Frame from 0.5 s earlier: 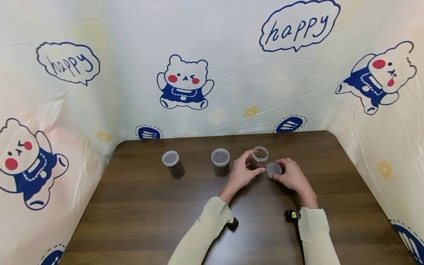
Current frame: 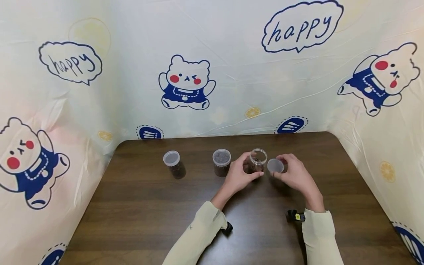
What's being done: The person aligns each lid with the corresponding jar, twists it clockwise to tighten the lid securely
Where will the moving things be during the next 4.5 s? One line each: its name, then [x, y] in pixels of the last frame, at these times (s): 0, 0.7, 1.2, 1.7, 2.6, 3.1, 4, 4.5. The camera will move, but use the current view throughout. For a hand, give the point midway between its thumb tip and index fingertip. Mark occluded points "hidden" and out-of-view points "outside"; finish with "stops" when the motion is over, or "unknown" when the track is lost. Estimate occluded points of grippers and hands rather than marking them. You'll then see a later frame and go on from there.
clear plastic jar of brown beans: [257, 161] [247, 175] [233, 191] [222, 193] stops
round translucent plastic lid: [276, 166] [263, 177] [251, 193] [245, 195] [244, 190] [244, 191] [245, 185] [236, 179]
left hand: [254, 164] [244, 177] [232, 192] [220, 194] stops
right hand: [269, 167] [255, 178] [244, 195] [238, 198] [240, 192] [238, 192] [237, 187] [227, 181]

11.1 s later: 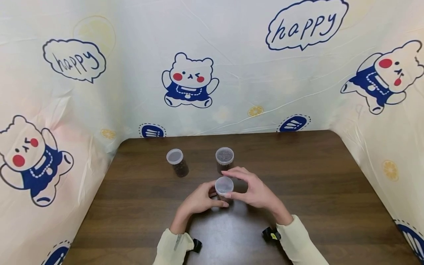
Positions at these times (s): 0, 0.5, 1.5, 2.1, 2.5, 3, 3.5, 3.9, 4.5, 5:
clear plastic jar of brown beans: [224, 193] [225, 193] [224, 193] [224, 193] [224, 193] [224, 194] [223, 194] [224, 194] [237, 182] [251, 174]
round translucent plastic lid: [224, 185] [225, 186] [224, 186] [224, 186] [224, 186] [224, 187] [223, 187] [224, 186] [238, 174] [253, 166]
left hand: [223, 195] [223, 196] [223, 197] [222, 199] [220, 198] [221, 198] [219, 197] [220, 195] [232, 184] [245, 177]
right hand: [217, 186] [216, 187] [215, 187] [214, 189] [213, 188] [215, 190] [215, 193] [217, 192] [230, 181] [245, 172]

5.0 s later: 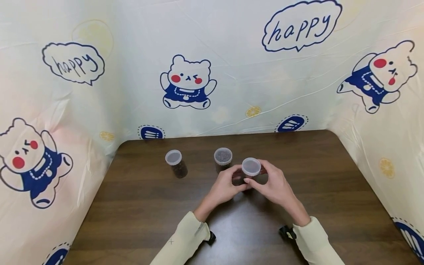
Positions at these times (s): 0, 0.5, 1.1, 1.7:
clear plastic jar of brown beans: [250, 174] [257, 167] [263, 161] [265, 159]
round translucent plastic lid: [251, 166] [259, 159] [265, 154] [267, 151]
left hand: [243, 177] [251, 170] [258, 164] [259, 161]
right hand: [243, 172] [251, 165] [258, 159] [260, 156]

